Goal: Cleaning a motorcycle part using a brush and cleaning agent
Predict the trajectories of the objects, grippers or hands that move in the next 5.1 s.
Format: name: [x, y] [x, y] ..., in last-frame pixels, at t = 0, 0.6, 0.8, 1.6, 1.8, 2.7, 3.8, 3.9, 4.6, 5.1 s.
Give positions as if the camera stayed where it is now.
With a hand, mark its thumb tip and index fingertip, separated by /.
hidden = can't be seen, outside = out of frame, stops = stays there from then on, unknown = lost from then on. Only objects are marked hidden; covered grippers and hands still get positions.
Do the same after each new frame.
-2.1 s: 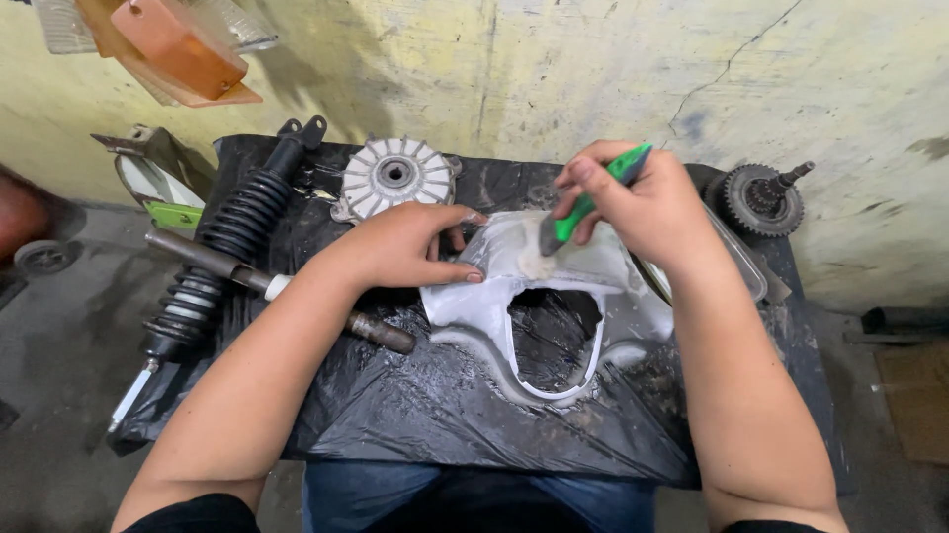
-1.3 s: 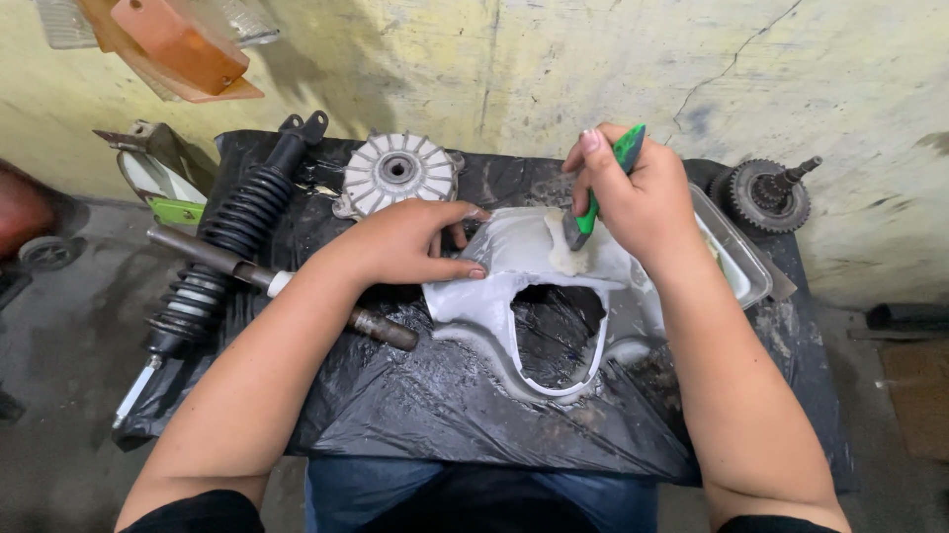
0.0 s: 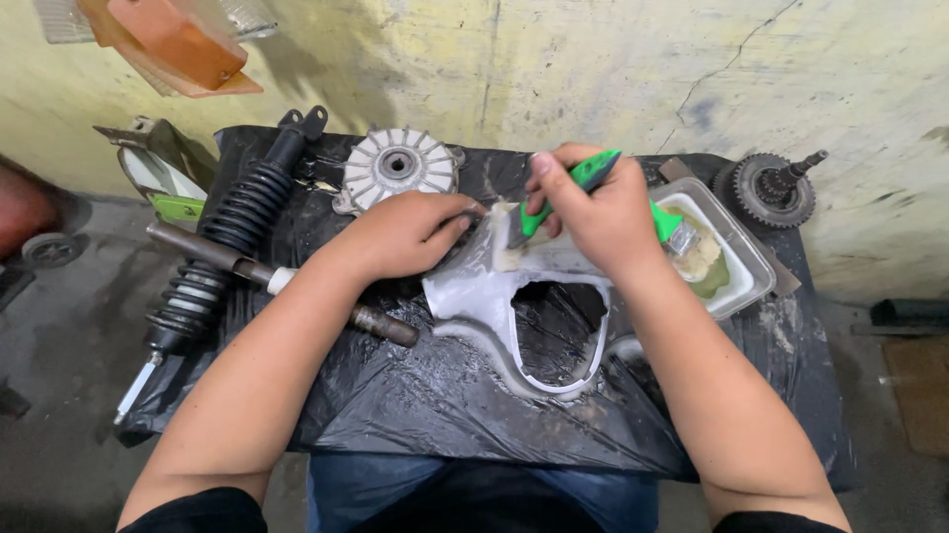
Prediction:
green and black handled paintbrush: [549, 201] [557, 199] [499, 253] [505, 257] [555, 221] [526, 252] [500, 293] [511, 280] [507, 279] [492, 295]
left hand: [466, 220]/[480, 209] [460, 196]/[468, 187] [463, 198]/[467, 188] [463, 205]/[468, 189] [464, 207]/[471, 193] [467, 214]/[472, 201] [466, 213]/[469, 205] stops
right hand: [539, 162]/[531, 188] [548, 156]/[536, 184] [477, 221]/[474, 240] [490, 228]/[482, 252] [542, 179]/[526, 210] [511, 227]/[500, 249] [472, 282]/[466, 294] [485, 265]/[480, 284] [481, 266]/[474, 282] [468, 302]/[459, 307]

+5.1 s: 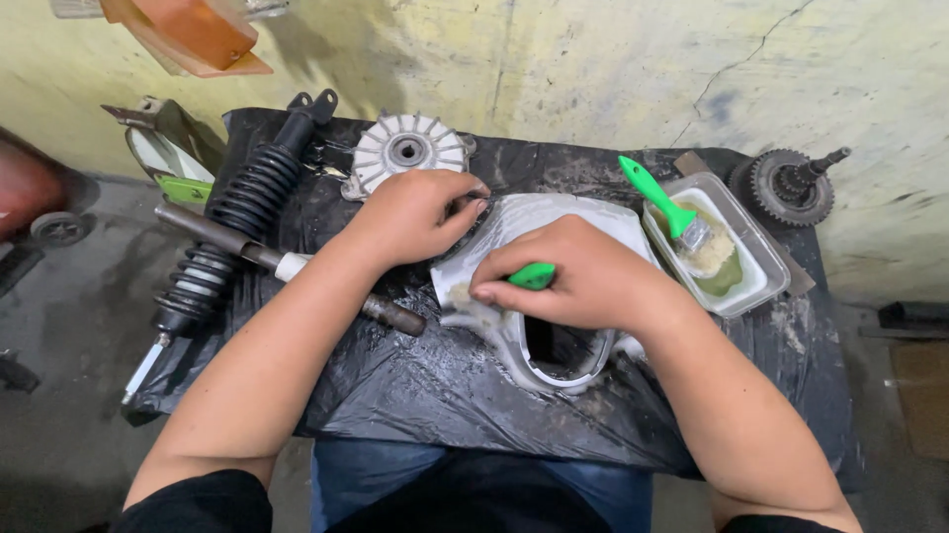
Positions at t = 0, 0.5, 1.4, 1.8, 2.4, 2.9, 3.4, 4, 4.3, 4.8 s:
green and black handled paintbrush: [506, 286] [492, 289] [478, 295] [503, 284] [503, 311] [490, 307] [507, 328] [495, 321] [496, 317] [505, 312]
right hand: [480, 292]/[472, 297] [472, 297]/[463, 301] [460, 309]/[448, 307] [485, 291]/[474, 292] [461, 335]/[464, 326] [454, 323]/[454, 325] [456, 346]/[467, 342] [451, 341]/[459, 339] [450, 338]/[453, 332] [455, 330]/[464, 322]

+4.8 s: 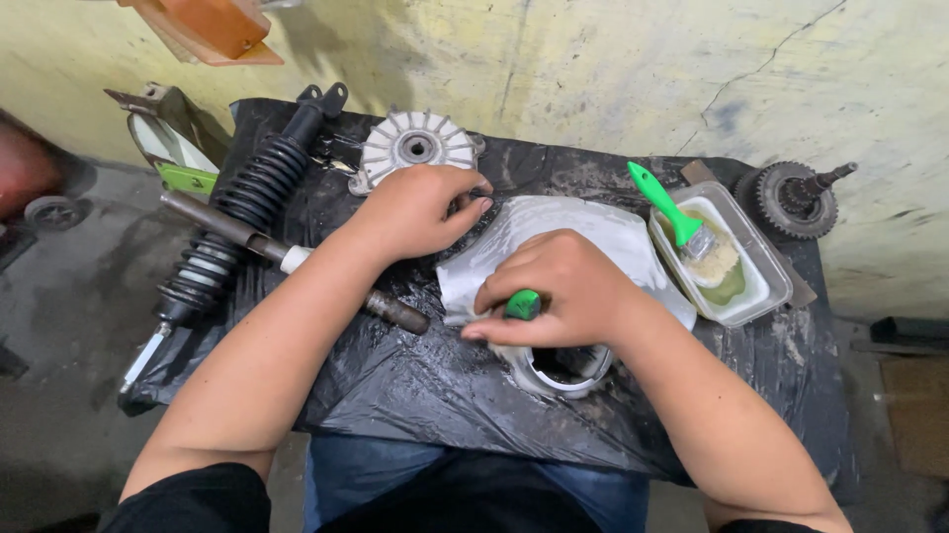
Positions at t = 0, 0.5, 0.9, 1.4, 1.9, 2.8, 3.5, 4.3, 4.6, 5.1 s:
green and black handled paintbrush: [516, 314] [533, 348] [524, 320] [576, 263] [635, 212] [676, 250] [716, 219] [655, 227] [707, 223] [683, 240]
left hand: [482, 202]/[485, 190] [484, 205]/[485, 193] [485, 210]/[491, 193] [491, 219]/[496, 203] [500, 216]/[505, 199] [505, 234]/[512, 202] stops
right hand: [466, 330]/[474, 322] [486, 359]/[491, 352] [477, 343]/[483, 331] [575, 259]/[566, 268] [658, 211]/[645, 227] [741, 194]/[693, 235] [786, 180]/[745, 204] [718, 196]/[674, 219] [794, 181]/[728, 207] [763, 184]/[700, 222]

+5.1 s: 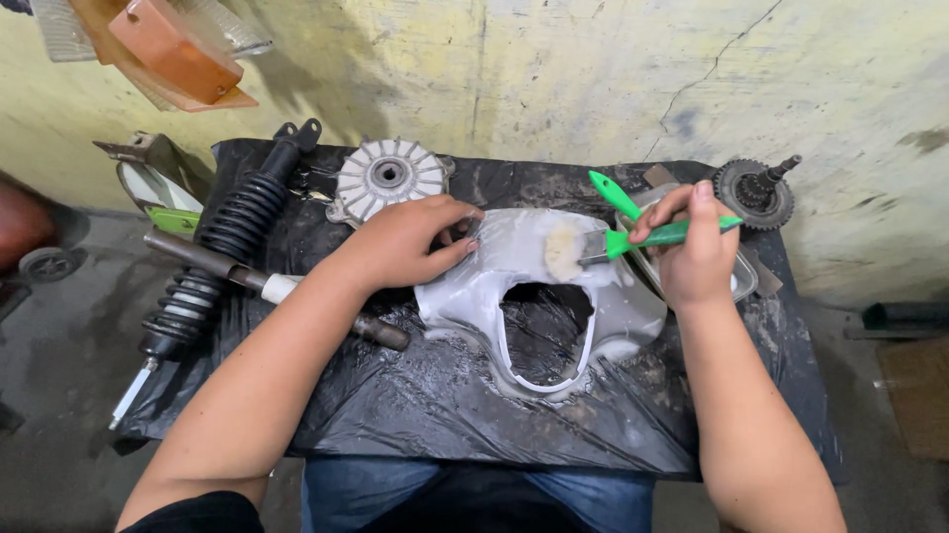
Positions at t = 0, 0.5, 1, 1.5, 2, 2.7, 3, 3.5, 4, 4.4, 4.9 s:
green and black handled paintbrush: [639, 240] [588, 228] [607, 220] [640, 235] [629, 214] [633, 245] [649, 220] [670, 226] [650, 244] [660, 227] [593, 241]
right hand: [704, 182]/[654, 221] [612, 209]/[602, 222] [632, 200]/[618, 218] [687, 186]/[657, 220] [662, 185]/[639, 211] [679, 199]/[645, 238] [694, 179]/[660, 209] [740, 178]/[689, 199] [712, 182]/[663, 211] [726, 179]/[678, 201] [628, 209]/[595, 228]

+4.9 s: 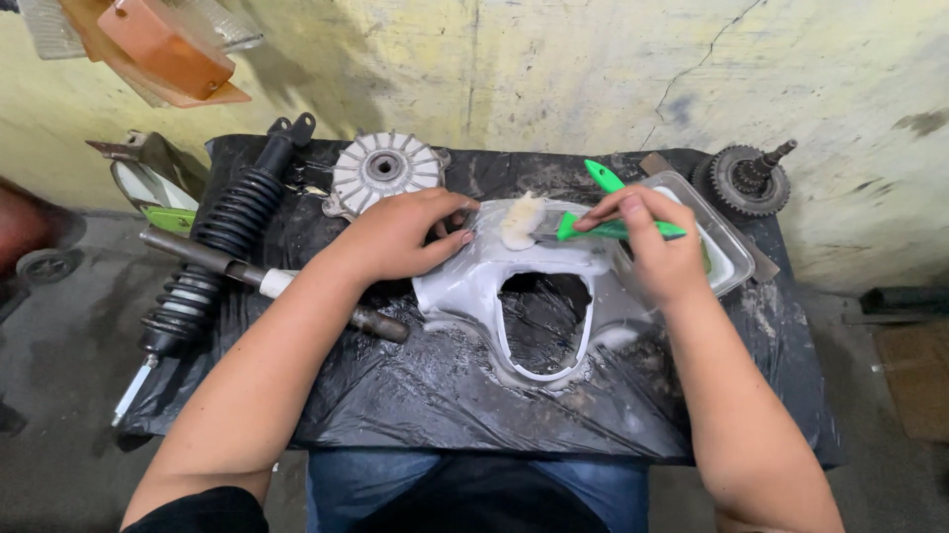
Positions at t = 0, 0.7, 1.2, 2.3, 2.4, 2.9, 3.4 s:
green and black handled paintbrush: [590, 228] [678, 214] [638, 233] [690, 237] [688, 235] [676, 211] [690, 239]
right hand: [624, 196]/[591, 215] [765, 167]/[706, 187] [705, 178]/[654, 207] [795, 187]/[715, 210] [736, 183]/[698, 207] [704, 164]/[678, 188] [720, 171]/[678, 206]

